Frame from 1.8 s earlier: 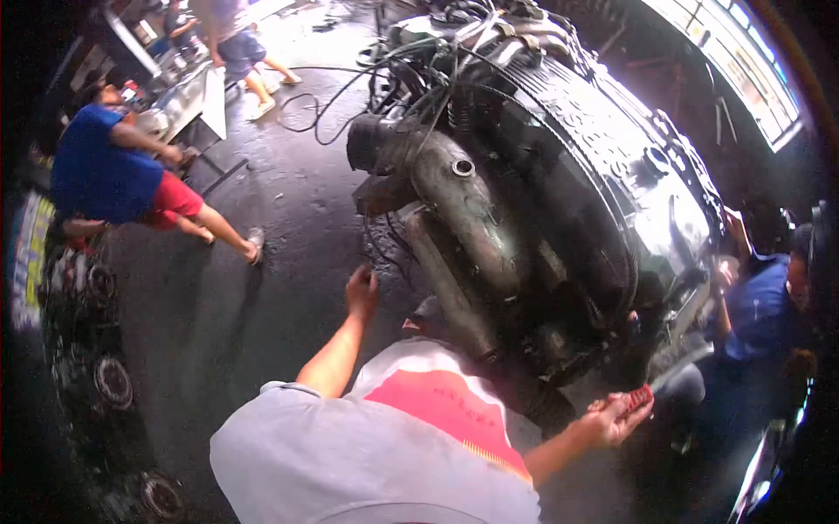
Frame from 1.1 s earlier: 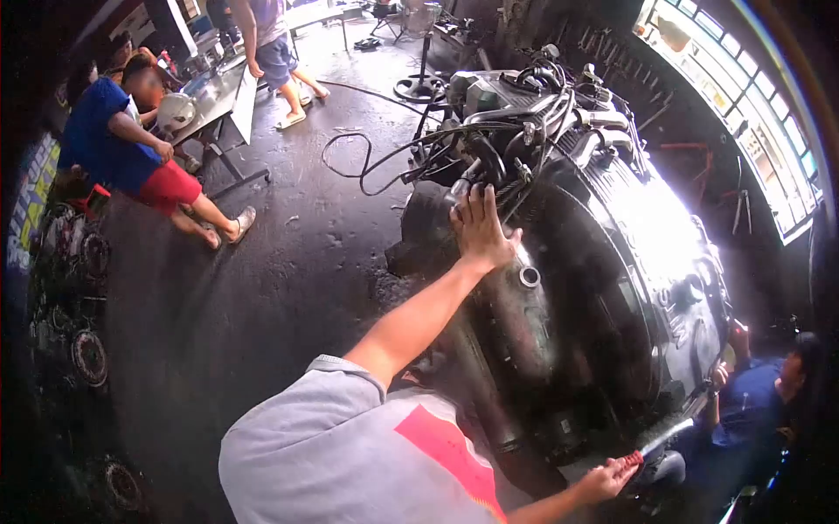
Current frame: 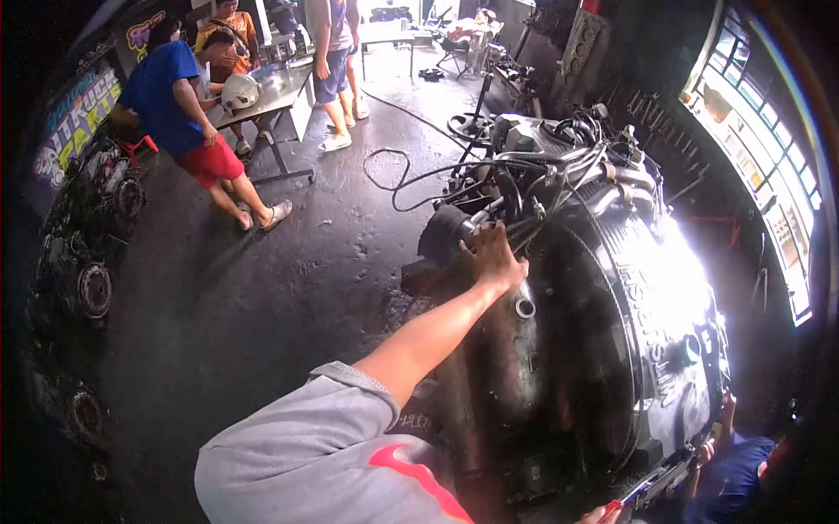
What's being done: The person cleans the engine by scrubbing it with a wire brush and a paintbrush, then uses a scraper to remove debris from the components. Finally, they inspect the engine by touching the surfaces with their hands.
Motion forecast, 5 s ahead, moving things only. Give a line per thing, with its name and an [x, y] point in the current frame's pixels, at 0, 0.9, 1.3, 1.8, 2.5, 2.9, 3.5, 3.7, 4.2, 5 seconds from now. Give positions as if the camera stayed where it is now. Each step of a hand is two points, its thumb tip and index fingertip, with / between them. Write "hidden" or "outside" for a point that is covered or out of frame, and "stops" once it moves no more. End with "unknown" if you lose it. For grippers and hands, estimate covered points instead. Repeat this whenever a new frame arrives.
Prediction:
right hand: [613, 504]/[610, 502] [610, 499]/[622, 492] [603, 500]/[616, 495] [607, 499]/[625, 493] [602, 504]/[620, 499] [597, 504]/[617, 499] [609, 498]/[628, 493] [602, 502]/[622, 496] [602, 504]/[621, 499] [607, 497]/[626, 491]

